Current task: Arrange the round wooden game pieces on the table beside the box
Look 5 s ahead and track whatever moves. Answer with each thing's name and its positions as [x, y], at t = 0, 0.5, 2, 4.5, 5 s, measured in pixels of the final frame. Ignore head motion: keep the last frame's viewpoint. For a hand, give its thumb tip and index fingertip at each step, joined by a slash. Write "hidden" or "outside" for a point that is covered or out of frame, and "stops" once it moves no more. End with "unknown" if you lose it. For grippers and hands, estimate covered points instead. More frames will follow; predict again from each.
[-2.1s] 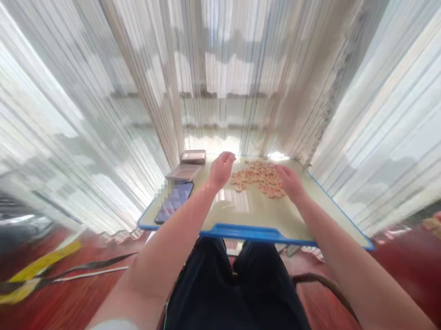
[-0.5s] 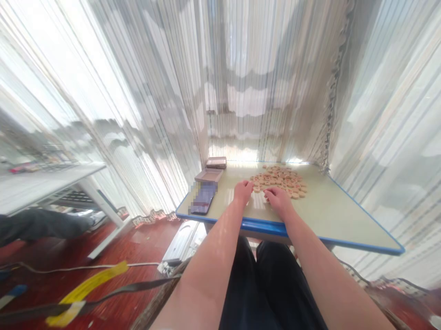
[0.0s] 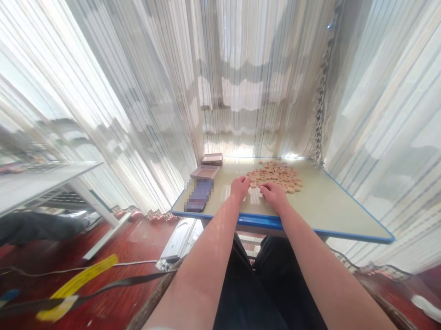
left hand: [249, 179]/[250, 186] [248, 179]/[249, 186] [226, 161]/[234, 169] unknown
right hand: [261, 187]/[259, 189] [262, 187]/[259, 190] [255, 179]/[253, 181] unknown

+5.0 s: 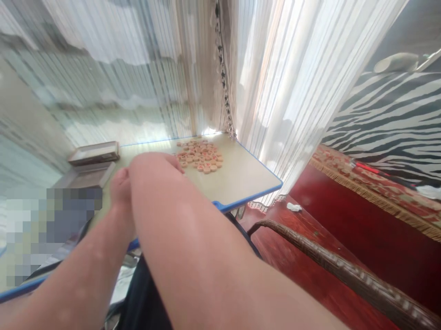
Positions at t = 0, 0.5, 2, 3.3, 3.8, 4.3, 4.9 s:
shallow pale box tray: hidden [155, 177] [187, 179] [189, 185] stops

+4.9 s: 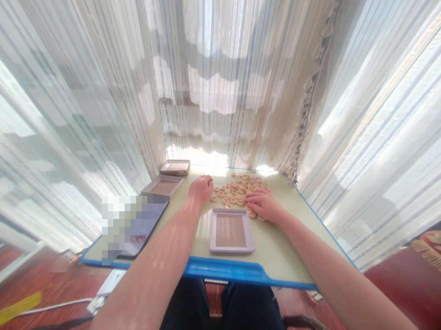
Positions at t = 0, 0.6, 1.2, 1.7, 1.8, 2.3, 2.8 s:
left hand: [209, 182]/[213, 182] [206, 181]/[211, 182] [212, 182]/[217, 185] [224, 186]/[225, 183] [226, 187]/[226, 184] [219, 180]/[221, 186] [222, 183]/[221, 187]
right hand: [249, 202]/[244, 200] [252, 200]/[248, 201] [251, 202]/[248, 201] [256, 195]/[253, 191] [257, 193]/[255, 187] [255, 195]/[252, 191] [254, 196]/[253, 184]

